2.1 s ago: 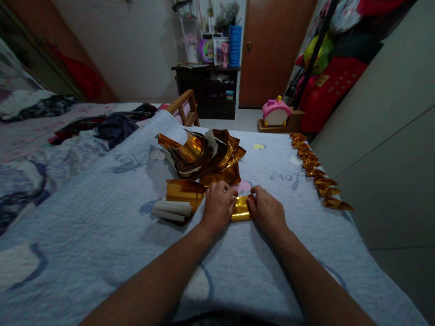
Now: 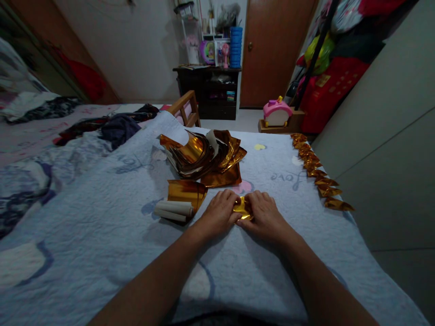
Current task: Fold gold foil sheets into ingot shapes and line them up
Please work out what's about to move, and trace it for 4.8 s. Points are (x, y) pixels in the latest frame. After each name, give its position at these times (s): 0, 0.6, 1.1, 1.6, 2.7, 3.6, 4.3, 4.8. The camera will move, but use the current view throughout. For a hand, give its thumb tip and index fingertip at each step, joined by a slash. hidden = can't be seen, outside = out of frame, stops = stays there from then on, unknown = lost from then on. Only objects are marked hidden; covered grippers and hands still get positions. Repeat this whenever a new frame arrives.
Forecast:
left hand: (240, 212)/(240, 206) (242, 223)/(245, 204) (242, 223)/(246, 206) (243, 228)/(246, 206) (240, 211)/(242, 213) (235, 210)/(238, 212) (236, 208)/(236, 211) (233, 207)/(232, 211)
right hand: (239, 217)/(245, 207) (241, 213)/(246, 201) (254, 215)/(261, 186) (262, 212)/(258, 186) (250, 209)/(246, 202) (254, 207)/(250, 209) (252, 206)/(250, 211) (252, 205)/(251, 209)

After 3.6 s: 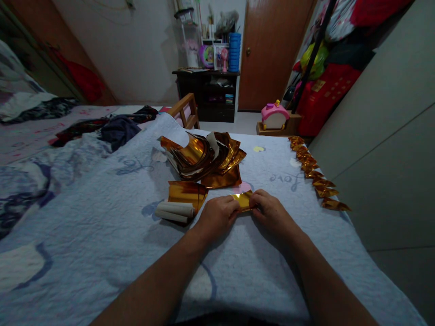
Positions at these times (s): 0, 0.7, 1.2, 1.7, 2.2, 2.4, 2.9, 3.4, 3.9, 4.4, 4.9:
left hand: (235, 211)/(238, 213) (236, 209)/(236, 212) (234, 208)/(232, 212) (232, 207)/(231, 210) (232, 208)/(232, 209) (232, 208)/(231, 209) (236, 210)/(241, 213) (236, 209)/(240, 210) (239, 213)/(240, 215) (241, 220)/(243, 219) (242, 220)/(243, 220)
right hand: (254, 208)/(250, 210) (252, 207)/(250, 212) (252, 206)/(251, 210) (251, 205)/(252, 210) (252, 205)/(252, 209) (251, 205)/(252, 209) (252, 205)/(252, 208) (252, 204)/(251, 208) (251, 204)/(251, 208) (256, 198)/(255, 207) (256, 204)/(255, 209)

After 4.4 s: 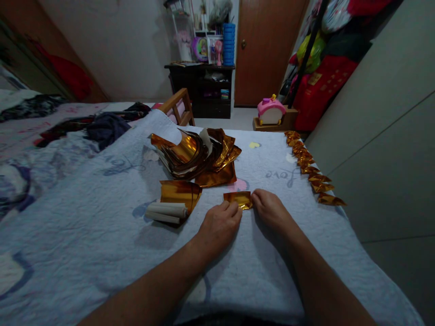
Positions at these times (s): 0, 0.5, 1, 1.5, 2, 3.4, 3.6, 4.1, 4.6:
left hand: (236, 218)/(238, 217) (237, 218)/(238, 218) (237, 219)/(240, 216) (232, 206)/(233, 210) (226, 206)/(226, 202) (232, 207)/(228, 187) (231, 208)/(229, 186) (235, 206)/(237, 198) (229, 194)/(227, 198)
right hand: (252, 196)/(250, 205) (252, 201)/(251, 207) (245, 202)/(241, 205) (241, 202)/(240, 205) (232, 205)/(237, 202) (246, 202)/(244, 197) (248, 203)/(245, 201) (250, 199)/(249, 200) (247, 195)/(253, 198)

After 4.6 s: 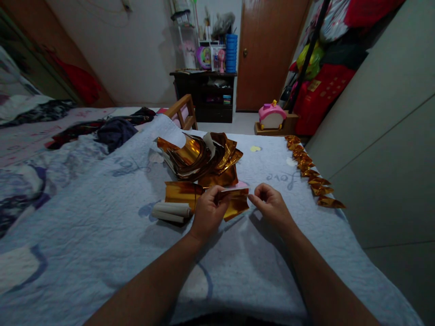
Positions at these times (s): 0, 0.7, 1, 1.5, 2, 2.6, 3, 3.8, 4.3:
gold foil sheet with grey backing: (235, 201) (242, 193) (243, 198) (239, 204) (240, 208) (244, 210) (244, 209) (241, 204) (241, 204)
left hand: (231, 195)/(229, 199) (240, 210)/(240, 203) (234, 199)/(232, 188) (230, 200)/(225, 188) (230, 205)/(232, 203) (236, 211)/(243, 214) (236, 212)/(244, 213) (235, 207)/(235, 212) (232, 208)/(232, 209)
right hand: (248, 197)/(255, 199) (236, 206)/(234, 197) (244, 199)/(242, 200) (247, 201)/(248, 200) (252, 205)/(254, 204) (263, 217)/(252, 213) (258, 219)/(246, 213) (250, 206)/(249, 211) (251, 205)/(251, 208)

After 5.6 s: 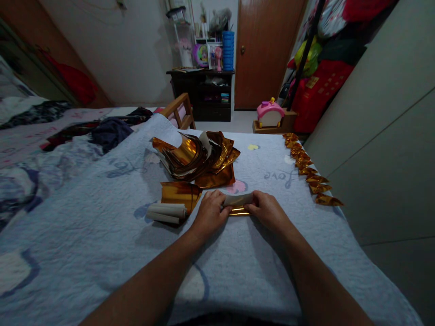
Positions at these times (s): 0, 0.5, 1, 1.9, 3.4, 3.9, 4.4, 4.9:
gold foil sheet with grey backing: (237, 205) (237, 199) (234, 192) stops
left hand: (230, 207)/(230, 207) (232, 201)/(232, 198) (232, 196)/(230, 188) (236, 196)/(235, 185) (237, 196)/(237, 189) (236, 194)/(239, 189) (239, 200)/(239, 191) (233, 194)/(233, 196)
right hand: (249, 206)/(249, 207) (247, 202)/(248, 203) (241, 200)/(238, 195) (241, 197)/(244, 195) (244, 194)/(244, 198) stops

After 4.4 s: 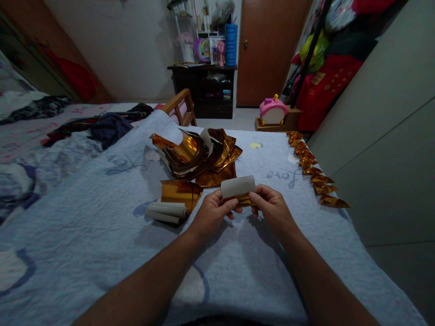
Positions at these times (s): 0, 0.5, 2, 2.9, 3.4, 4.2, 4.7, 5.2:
gold foil sheet with grey backing: (239, 191) (239, 191) (238, 192) (239, 197) (237, 200) (237, 203) (238, 203) (242, 202)
left hand: (241, 200)/(241, 191) (235, 194)/(235, 196) (231, 193)/(231, 197) (231, 198)/(229, 201) (227, 202)/(226, 186) (233, 208)/(236, 205) stops
right hand: (248, 194)/(251, 200) (248, 193)/(249, 198) (246, 195)/(247, 197) (250, 198)/(252, 191) (250, 201)/(249, 198) (242, 203)/(244, 203) (239, 207)/(245, 200) (255, 207)/(253, 192)

